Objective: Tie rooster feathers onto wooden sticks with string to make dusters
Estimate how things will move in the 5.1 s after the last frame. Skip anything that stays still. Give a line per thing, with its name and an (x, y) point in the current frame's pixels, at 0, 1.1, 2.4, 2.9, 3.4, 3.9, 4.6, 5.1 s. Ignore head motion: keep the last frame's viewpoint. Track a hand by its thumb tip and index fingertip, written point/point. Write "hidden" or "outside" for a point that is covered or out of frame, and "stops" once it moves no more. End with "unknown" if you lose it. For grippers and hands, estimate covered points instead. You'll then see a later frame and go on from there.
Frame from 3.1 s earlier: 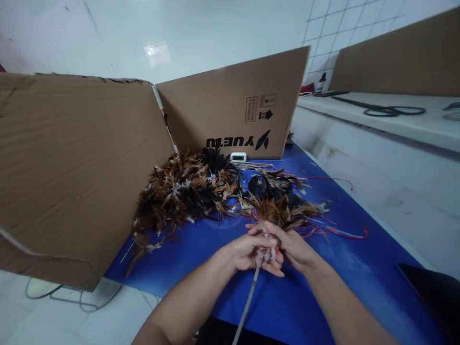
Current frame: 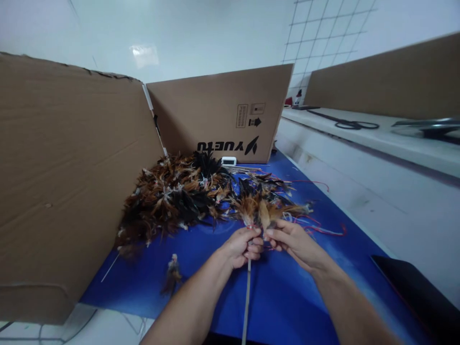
brown feather tuft: (172, 276) (172, 276) (169, 281) (239, 213) (259, 215) (259, 215) hidden hidden
right hand: (264, 232)/(266, 234) (261, 233)/(268, 236) (169, 269)/(167, 275) (230, 224)/(233, 223) (254, 225)/(258, 229) (253, 224)/(258, 229) (256, 222)/(262, 226) (256, 229)/(256, 236)

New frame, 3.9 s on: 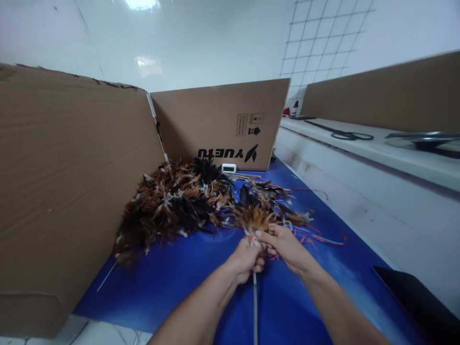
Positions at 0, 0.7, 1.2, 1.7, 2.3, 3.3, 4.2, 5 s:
wooden stick with feather head: (254, 241) (256, 240) (258, 238) (271, 248) (274, 257) (268, 255) (267, 249) (258, 251)
right hand: (255, 232)/(260, 237) (257, 230)/(263, 234) (257, 237)/(258, 245) (261, 225)/(258, 236) (266, 225)/(254, 236) (260, 231)/(249, 243) (260, 232)/(251, 243) (223, 208)/(218, 211)

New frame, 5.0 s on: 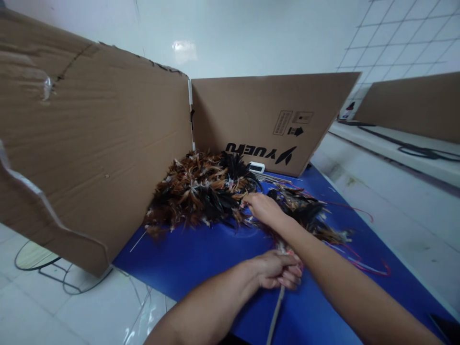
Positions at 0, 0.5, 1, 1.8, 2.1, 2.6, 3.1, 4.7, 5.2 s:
brown feather tuft: hidden (241, 197) (269, 236) (331, 242) (320, 240) (332, 241) (324, 240) hidden hidden
left hand: (305, 266)/(292, 264) (304, 264)/(293, 264) (300, 252)/(288, 255) (304, 250)/(289, 255) (305, 248)/(305, 261) (305, 249)/(305, 257) (304, 249)/(304, 261) (309, 263)/(294, 262) (303, 259)/(297, 265)
right hand: (251, 205)/(244, 207) (247, 199)/(245, 201) (285, 241)/(276, 235) (318, 253)/(328, 266) (306, 250)/(313, 254) (311, 246)/(316, 249) (307, 247)/(308, 246) (302, 226)/(307, 224) (237, 211)/(237, 210)

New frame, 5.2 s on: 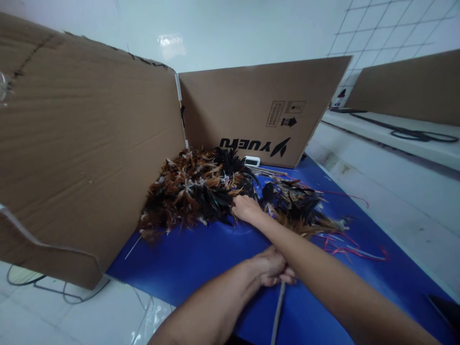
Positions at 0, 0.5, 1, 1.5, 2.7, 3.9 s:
brown feather tuft: (236, 213) (247, 217) (281, 218) (301, 238) hidden hidden
left hand: (303, 253)/(298, 259) (303, 260)/(294, 258) (308, 259)/(293, 256) (310, 259)/(297, 260) (310, 262)/(297, 259) (303, 257)/(298, 260)
right hand: (234, 208)/(234, 207) (243, 210)/(242, 208) (282, 211)/(279, 213) (301, 245)/(301, 253) (299, 244)/(295, 248) (265, 222)/(260, 226)

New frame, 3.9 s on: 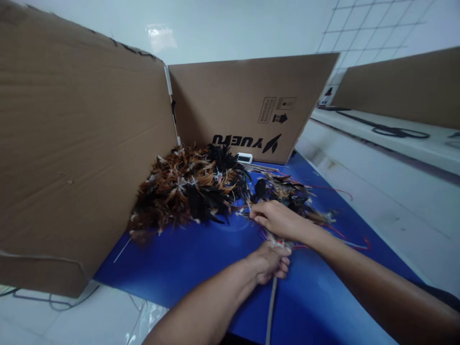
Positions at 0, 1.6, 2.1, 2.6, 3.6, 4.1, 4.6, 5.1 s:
brown feather tuft: hidden hidden (136, 229) (190, 229) (280, 231) (282, 233) hidden hidden
right hand: (258, 218)/(253, 222) (185, 216)/(178, 217) (133, 239)/(140, 235) (186, 228)/(184, 216) (285, 238)/(283, 243) (285, 238)/(285, 245) (288, 240)/(284, 246) (306, 214)/(301, 209)

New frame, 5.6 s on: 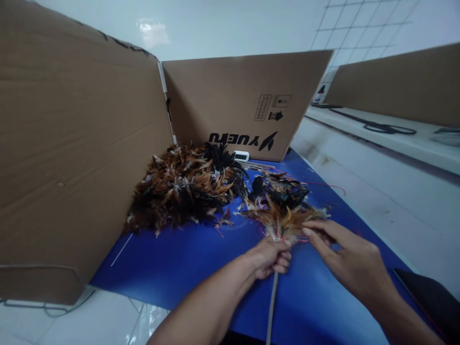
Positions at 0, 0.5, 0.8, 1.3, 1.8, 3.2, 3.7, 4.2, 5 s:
wooden stick with feather head: (278, 243) (281, 247) (281, 247) (281, 247) (282, 250) (284, 245) (285, 238) (273, 221) (267, 216)
brown feather tuft: hidden (242, 210) (244, 212) (268, 212) (281, 234) hidden hidden hidden hidden
red string: hidden hidden hidden hidden hidden hidden (332, 239) (307, 237) (343, 219)
left hand: (298, 246)/(286, 248) (300, 252)/(289, 254) (301, 252)/(295, 256) (302, 251)/(288, 251) (303, 252)/(293, 252) (303, 244)/(289, 251) (297, 235)/(285, 243) (278, 217)/(271, 226) (270, 213)/(265, 223)
right hand: (307, 233)/(302, 226) (245, 215)/(242, 214) (241, 209)/(240, 213) (268, 207)/(262, 205) (283, 238)/(281, 246) (290, 231)/(282, 237) (347, 241)/(337, 241) (317, 243)/(311, 239) (358, 201)/(351, 208)

